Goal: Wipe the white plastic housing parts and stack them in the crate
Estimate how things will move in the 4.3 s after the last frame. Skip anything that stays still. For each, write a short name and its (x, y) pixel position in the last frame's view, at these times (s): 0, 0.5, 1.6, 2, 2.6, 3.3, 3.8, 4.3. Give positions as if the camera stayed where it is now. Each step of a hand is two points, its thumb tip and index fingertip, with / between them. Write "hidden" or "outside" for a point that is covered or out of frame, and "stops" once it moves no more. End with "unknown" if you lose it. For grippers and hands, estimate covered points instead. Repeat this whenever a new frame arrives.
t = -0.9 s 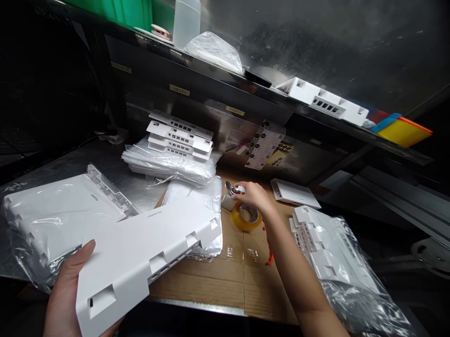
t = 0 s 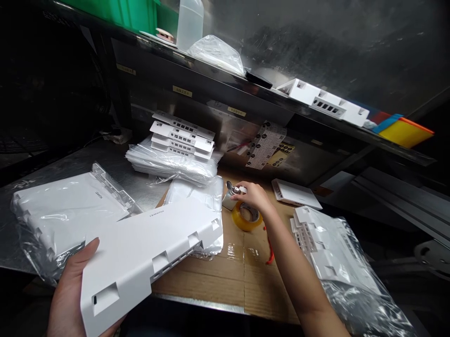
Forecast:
white plastic router housing: (149, 251) hidden (165, 240) (182, 242) (193, 261) (190, 261) (198, 276) (156, 264)
small white wiping cloth: (241, 189) (258, 190) (246, 185) (230, 253) (225, 292) (276, 284) (321, 287) (254, 207)
right hand: (232, 198)/(235, 188) (261, 178)/(249, 184) (243, 188)/(243, 186) (228, 257)/(226, 247) (216, 296)/(217, 290) (272, 284)/(278, 283) (321, 285)/(328, 279) (257, 206)/(257, 201)

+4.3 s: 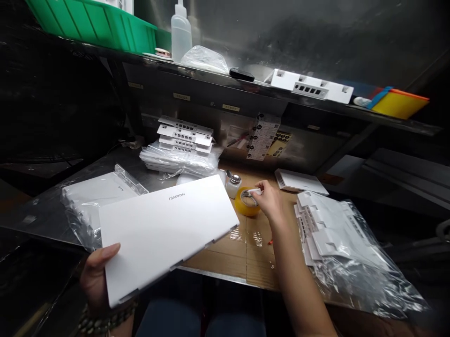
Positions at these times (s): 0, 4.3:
left hand: (108, 240)/(121, 217) (199, 307)/(201, 295)
right hand: (256, 191)/(256, 187) (240, 282)/(236, 279)

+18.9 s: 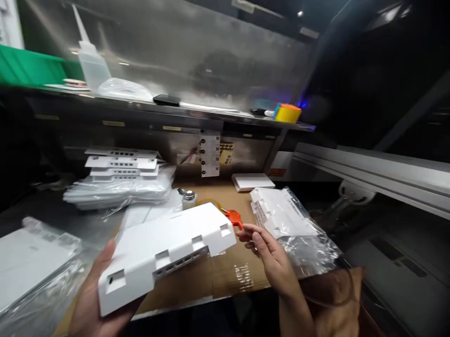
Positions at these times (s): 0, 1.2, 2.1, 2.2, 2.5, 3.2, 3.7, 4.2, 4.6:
white plastic router housing: (167, 251) (175, 261) (118, 279) (120, 280) (142, 272) (155, 265) (147, 270) (145, 265) (149, 261)
small white wiping cloth: hidden hidden (219, 209) (222, 217) (233, 240) (170, 286) (156, 293) (123, 329) outside
left hand: (117, 245)/(138, 233) (106, 253)/(145, 238) (46, 288)/(67, 271) (56, 284)/(67, 273) (84, 274)/(106, 256) (86, 278)/(112, 254) (86, 279)/(112, 257) (108, 274)/(143, 251) (118, 273)/(141, 251)
right hand: (251, 235)/(241, 230) (229, 247)/(228, 240) (218, 210)/(218, 206) (221, 220)/(221, 213) (233, 243)/(233, 236) (169, 291)/(167, 279) (157, 297)/(152, 287) (130, 331)/(124, 321) outside

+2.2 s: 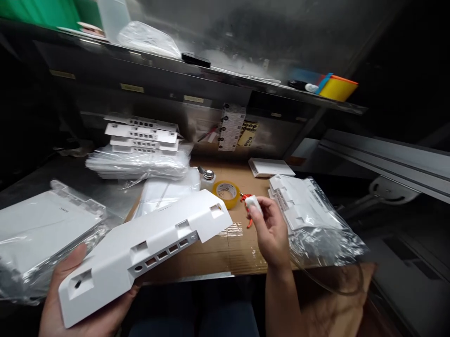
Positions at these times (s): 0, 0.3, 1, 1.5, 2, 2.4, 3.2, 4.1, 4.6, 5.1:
white plastic router housing: (146, 251) (167, 247) (182, 242) (178, 248) (176, 243) (178, 238) (206, 258) (204, 254) (229, 249) (218, 244)
small white wiping cloth: (252, 203) (265, 228) (202, 266) (192, 273) (166, 306) outside (279, 236) (299, 240) (279, 230) (280, 235)
left hand: (88, 249)/(96, 239) (114, 243)/(133, 228) (117, 247)/(140, 227) (119, 249)/(143, 230) (141, 248)/(172, 228) (149, 247)/(169, 227) (113, 272)/(157, 236) unknown
right hand: (252, 205)/(250, 198) (266, 231)/(264, 224) (201, 271)/(200, 260) (192, 276)/(189, 267) (171, 308)/(167, 300) (175, 333)/(167, 328) (281, 242)/(274, 232) (304, 238)/(297, 237) (283, 228)/(277, 235) (288, 232)/(281, 227)

